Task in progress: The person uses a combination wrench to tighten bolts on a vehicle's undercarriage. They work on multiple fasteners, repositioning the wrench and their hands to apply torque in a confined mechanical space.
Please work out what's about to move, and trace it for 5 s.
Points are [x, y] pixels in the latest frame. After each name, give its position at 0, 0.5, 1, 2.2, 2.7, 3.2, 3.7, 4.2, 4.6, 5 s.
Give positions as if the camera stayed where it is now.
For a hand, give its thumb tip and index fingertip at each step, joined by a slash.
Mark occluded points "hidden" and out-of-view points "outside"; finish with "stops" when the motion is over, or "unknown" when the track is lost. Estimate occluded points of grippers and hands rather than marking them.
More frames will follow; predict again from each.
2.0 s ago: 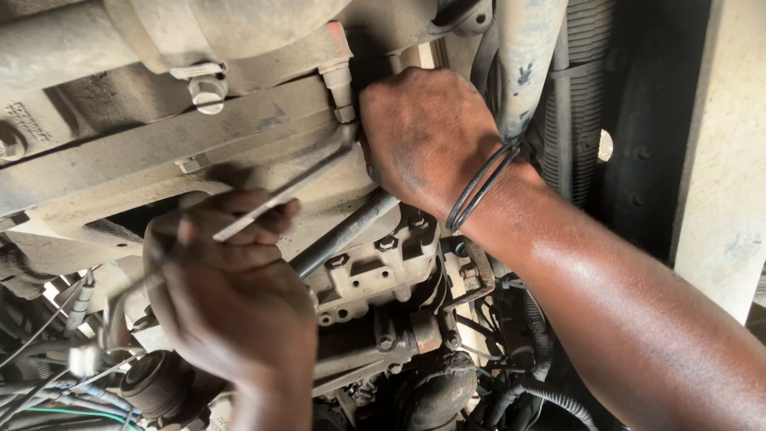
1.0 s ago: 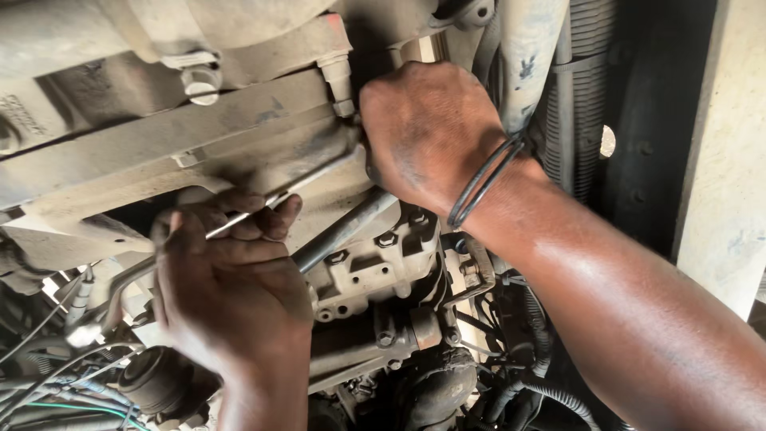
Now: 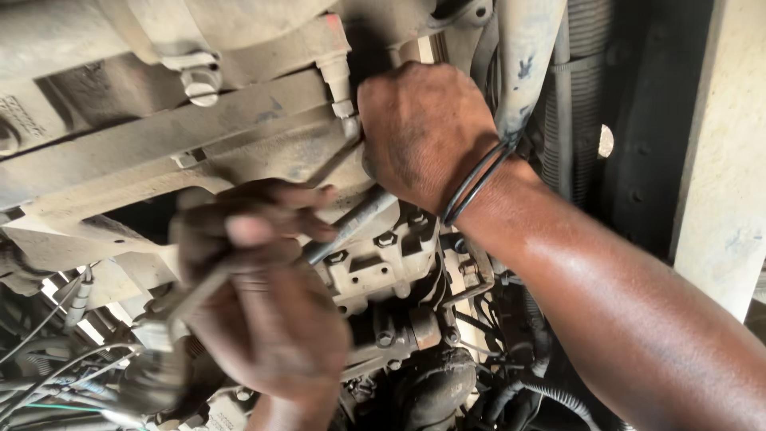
silver offset ring wrench: [254, 244] [219, 216] [261, 252] [252, 243] [231, 220] [248, 235] [222, 239] [230, 215] [263, 248] [220, 222]
left hand: [240, 233]/[262, 209] [173, 204]/[212, 195] [254, 237]/[275, 220] [244, 228]/[270, 220] [185, 219]/[227, 203] [239, 231]/[272, 222] [194, 236]/[240, 219] [185, 212]/[219, 198] [265, 228]/[290, 217] [180, 214]/[219, 192]
right hand: [387, 130]/[404, 131] [396, 121]/[400, 129] [388, 138]/[402, 136] [387, 130]/[400, 135] [402, 129]/[401, 133] [392, 131]/[402, 136] [393, 132]/[398, 131] [390, 126]/[394, 129] [384, 138]/[394, 134] [406, 124]/[402, 137]

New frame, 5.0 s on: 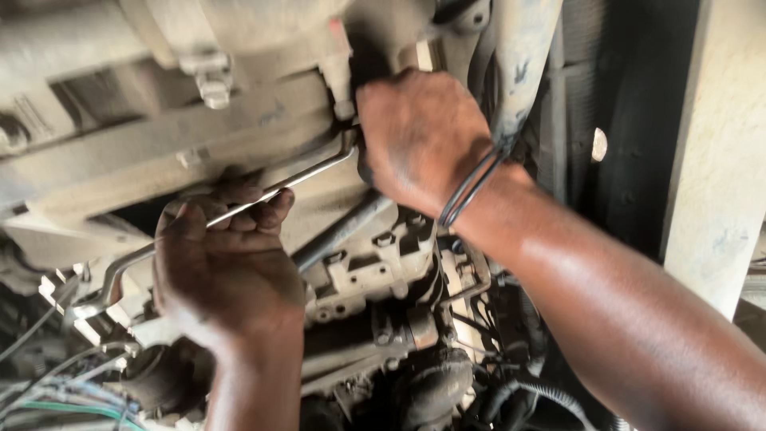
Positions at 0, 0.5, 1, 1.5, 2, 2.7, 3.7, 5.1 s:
silver offset ring wrench: [220, 219] [240, 227] [283, 250] [222, 239] [228, 213] [231, 216] [239, 222] [250, 245]
left hand: [180, 211]/[220, 188] [203, 210]/[239, 192] [278, 232]/[304, 218] [187, 224]/[222, 215] [189, 211]/[219, 193] [189, 207]/[223, 183] [217, 209]/[259, 196] [270, 227]/[290, 212]
right hand: [407, 123]/[402, 136] [390, 132]/[400, 131] [387, 140]/[399, 139] [393, 136]/[396, 133] [393, 127]/[394, 126] [388, 134]/[393, 129] [396, 137]/[404, 140] [389, 135]/[403, 138]

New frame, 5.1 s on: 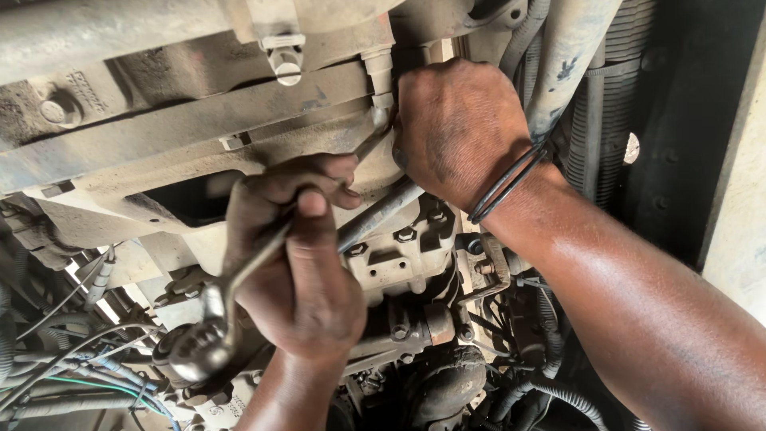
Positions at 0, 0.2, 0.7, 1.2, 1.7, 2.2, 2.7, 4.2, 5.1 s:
silver offset ring wrench: [287, 225] [256, 196] [318, 229] [268, 218] [259, 198] [281, 226] [301, 226] [267, 208] [251, 196]
left hand: [309, 207]/[326, 195] [223, 190]/[265, 184] [309, 214]/[337, 197] [243, 204]/[271, 188] [225, 193]/[250, 180] [274, 203]/[304, 195] [300, 219]/[316, 191] [222, 185]/[263, 181] [219, 184]/[259, 175]

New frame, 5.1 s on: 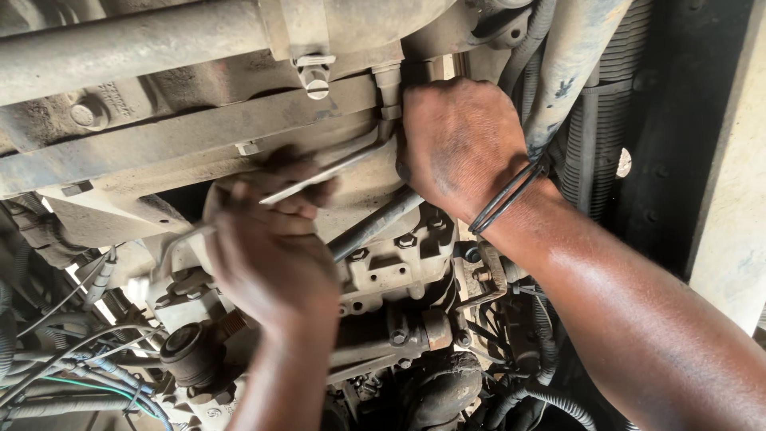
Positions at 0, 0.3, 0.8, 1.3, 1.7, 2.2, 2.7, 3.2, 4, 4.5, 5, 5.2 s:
silver offset ring wrench: [263, 201] [275, 220] [266, 202] [285, 204] [314, 240] [266, 202] [314, 244] [272, 205] [277, 222] [267, 204] [364, 243] [270, 200]
left hand: [233, 189]/[272, 181] [244, 204]/[285, 196] [232, 190]/[268, 179] [261, 190]/[303, 185] [327, 220]/[354, 205] [242, 190]/[267, 186] [335, 218]/[362, 208] [244, 200]/[259, 192] [246, 206]/[278, 203] [247, 196]/[258, 180] [377, 201]/[380, 203] [236, 194]/[251, 184]

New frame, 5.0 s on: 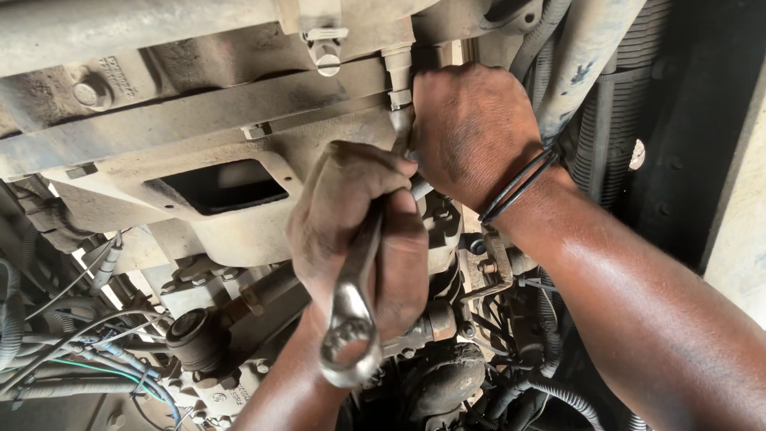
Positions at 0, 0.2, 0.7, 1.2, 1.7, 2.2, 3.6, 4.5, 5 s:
silver offset ring wrench: [371, 227] [273, 184] [346, 216] [272, 213] [273, 192] [273, 185] [272, 187] [354, 230] [292, 222]
left hand: [385, 184]/[389, 187] [238, 177]/[253, 167] [365, 174]/[379, 173] [263, 192]/[292, 178] [236, 180]/[257, 169] [236, 175]/[251, 162] [237, 188]/[243, 171] [384, 191]/[397, 194] [291, 200]/[307, 186]
right hand: [430, 132]/[445, 128] [434, 125]/[440, 118] [421, 136]/[444, 123] [434, 121]/[444, 130] [439, 125]/[442, 118] [431, 115]/[435, 108] [431, 116]/[438, 109] [428, 132]/[439, 123] [438, 129]/[445, 133]

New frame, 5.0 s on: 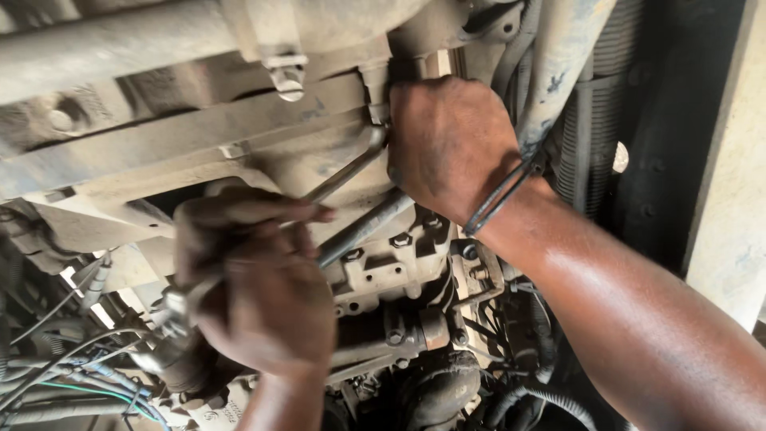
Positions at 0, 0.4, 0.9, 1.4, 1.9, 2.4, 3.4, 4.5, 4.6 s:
silver offset ring wrench: [270, 232] [259, 194] [281, 222] [247, 200] [324, 167] [321, 154] stops
left hand: [269, 210]/[285, 196] [208, 191]/[218, 181] [277, 204]/[297, 186] [217, 188]/[253, 172] [348, 142]/[371, 148] [346, 133]/[369, 140] stops
right hand: [424, 134]/[431, 138] [411, 129]/[416, 117] [415, 134]/[427, 127] [389, 126]/[419, 131] [380, 120]/[411, 119] [391, 117]/[409, 123] [395, 113]/[398, 115] [391, 110]/[392, 122] [398, 117]/[394, 114]

